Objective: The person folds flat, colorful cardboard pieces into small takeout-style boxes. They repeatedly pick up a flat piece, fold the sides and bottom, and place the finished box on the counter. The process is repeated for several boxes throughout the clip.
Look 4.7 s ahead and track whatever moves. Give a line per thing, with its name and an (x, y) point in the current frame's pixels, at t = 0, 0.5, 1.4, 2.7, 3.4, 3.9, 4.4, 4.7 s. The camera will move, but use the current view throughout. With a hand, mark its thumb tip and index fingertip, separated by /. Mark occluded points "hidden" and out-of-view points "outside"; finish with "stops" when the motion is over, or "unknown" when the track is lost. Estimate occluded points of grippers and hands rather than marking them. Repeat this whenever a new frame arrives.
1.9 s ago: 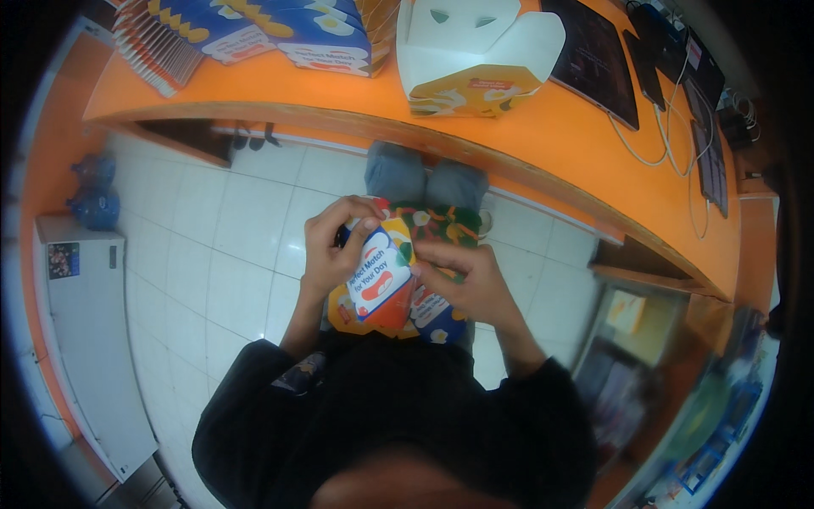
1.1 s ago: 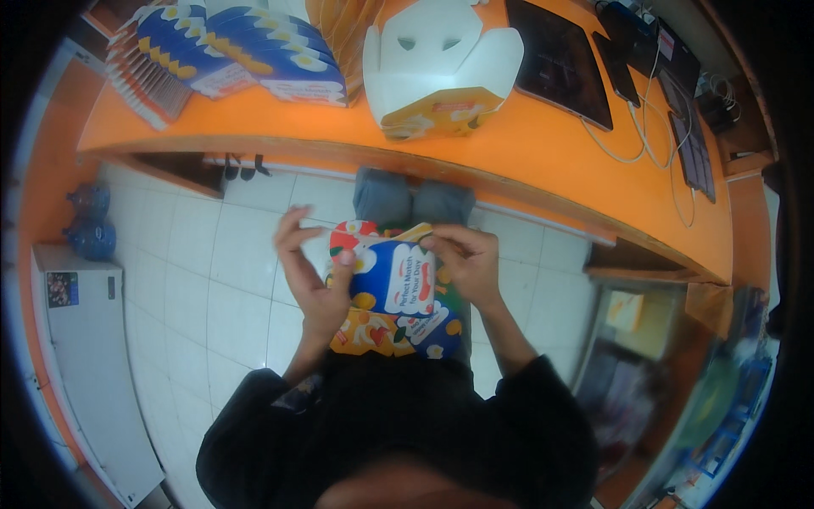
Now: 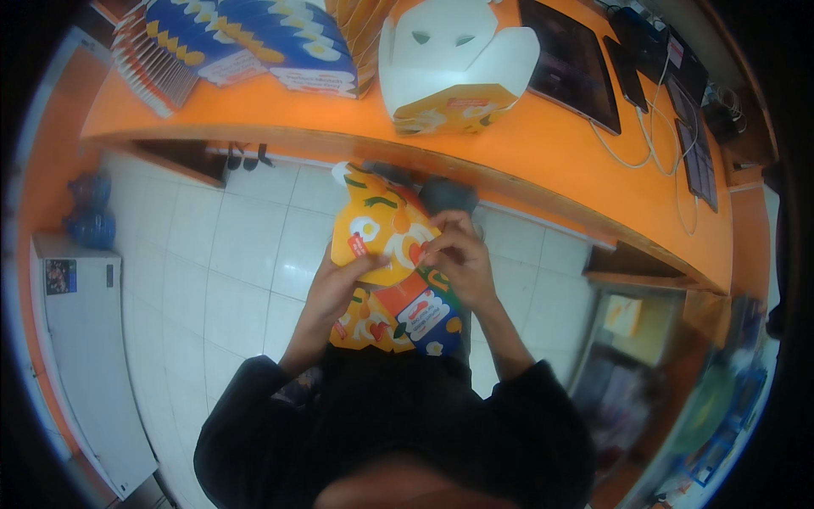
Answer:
colorful cardboard takeout box: (382, 229) (380, 220) (382, 233) (400, 283) (394, 296) (392, 295) (396, 275) (431, 251)
left hand: (381, 259)/(377, 227) (392, 251)/(388, 229) (380, 269)/(384, 243) (393, 261)/(402, 242) (377, 244)/(393, 236) (397, 265)/(398, 255) (402, 245)/(398, 234) (314, 292)/(288, 216)
right hand: (419, 261)/(422, 253) (412, 249)/(425, 247) (407, 267)/(425, 205) (444, 262)/(433, 270) (441, 264)/(405, 254) (426, 281)/(429, 210) (390, 319)/(407, 218) (443, 311)/(488, 209)

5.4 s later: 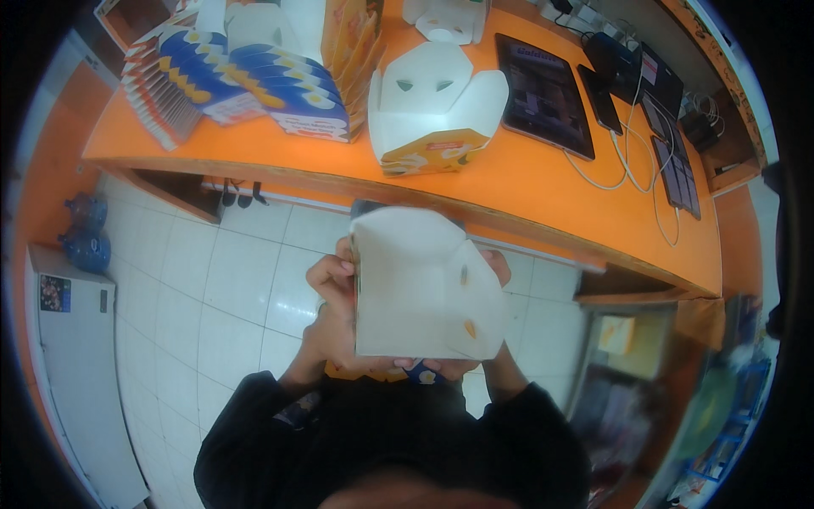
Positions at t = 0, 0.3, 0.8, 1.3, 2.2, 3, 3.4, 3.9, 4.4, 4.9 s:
colorful cardboard takeout box: (422, 286) (483, 260) (552, 178) (564, 178) (527, 71) (519, 157) (532, 253) (513, 249) (454, 95) (448, 108)
short stack of nested takeout boxes: (434, 113) (434, 113) (434, 113) (434, 113) (485, 159) (456, 186) (485, 245) (478, 240) (432, 149) (432, 155)
left hand: (402, 371)/(363, 269) (401, 328)/(366, 243) (370, 247)/(354, 205) (396, 207)/(347, 135) (465, 200)/(407, 96) (466, 242)/(442, 99) (455, 274)/(499, 189) (447, 289)/(514, 240) (459, 181)/(368, 85) (374, 253)/(357, 226)
right hand: (424, 369)/(475, 256) (476, 331)/(554, 226) (535, 208)/(614, 182) (528, 225)/(634, 194) (527, 111)/(608, 61) (608, 189)/(628, 119) (465, 299)/(460, 246) (457, 302)/(450, 249) (638, 289)/(637, 272) (408, 293)/(418, 258)

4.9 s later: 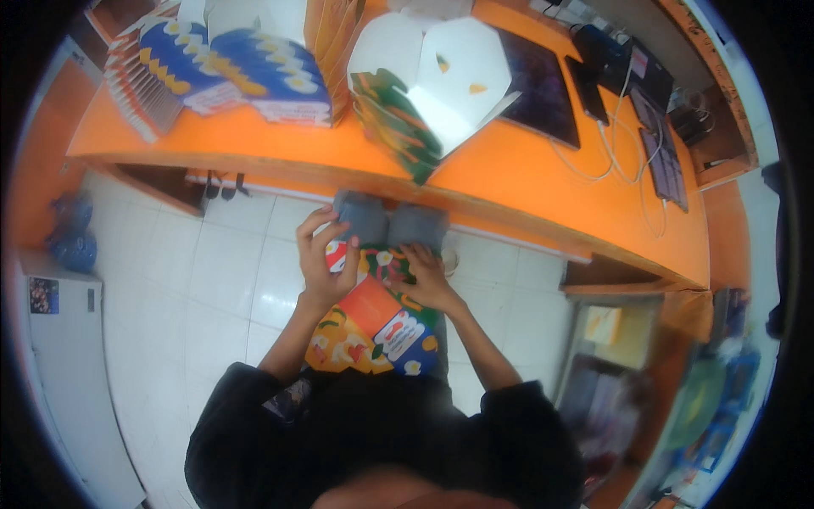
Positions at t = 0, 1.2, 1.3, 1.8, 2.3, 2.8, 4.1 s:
colorful flat cardboard box blank: (371, 308) (371, 309) (372, 310) (367, 306) (361, 314) (371, 299) (338, 264)
left hand: (356, 242)/(338, 215) (335, 261)/(323, 247) (334, 260)/(321, 246) (338, 296)/(337, 235) (344, 323)/(356, 288) (366, 283)/(358, 256) (349, 279)/(350, 265)
right hand: (391, 282)/(401, 247) (402, 275)/(402, 247) (402, 276)/(402, 250) (410, 266)/(417, 255) (388, 286)/(397, 241) (410, 264)/(402, 261) (371, 289)/(379, 282)

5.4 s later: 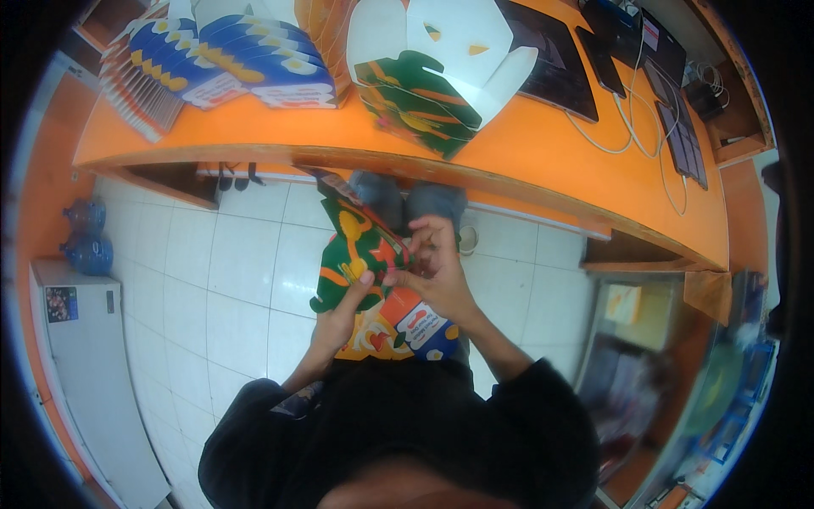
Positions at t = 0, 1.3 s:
colorful flat cardboard box blank: (362, 248) (383, 283)
right hand: (385, 277)/(413, 227) (412, 264)/(404, 238)

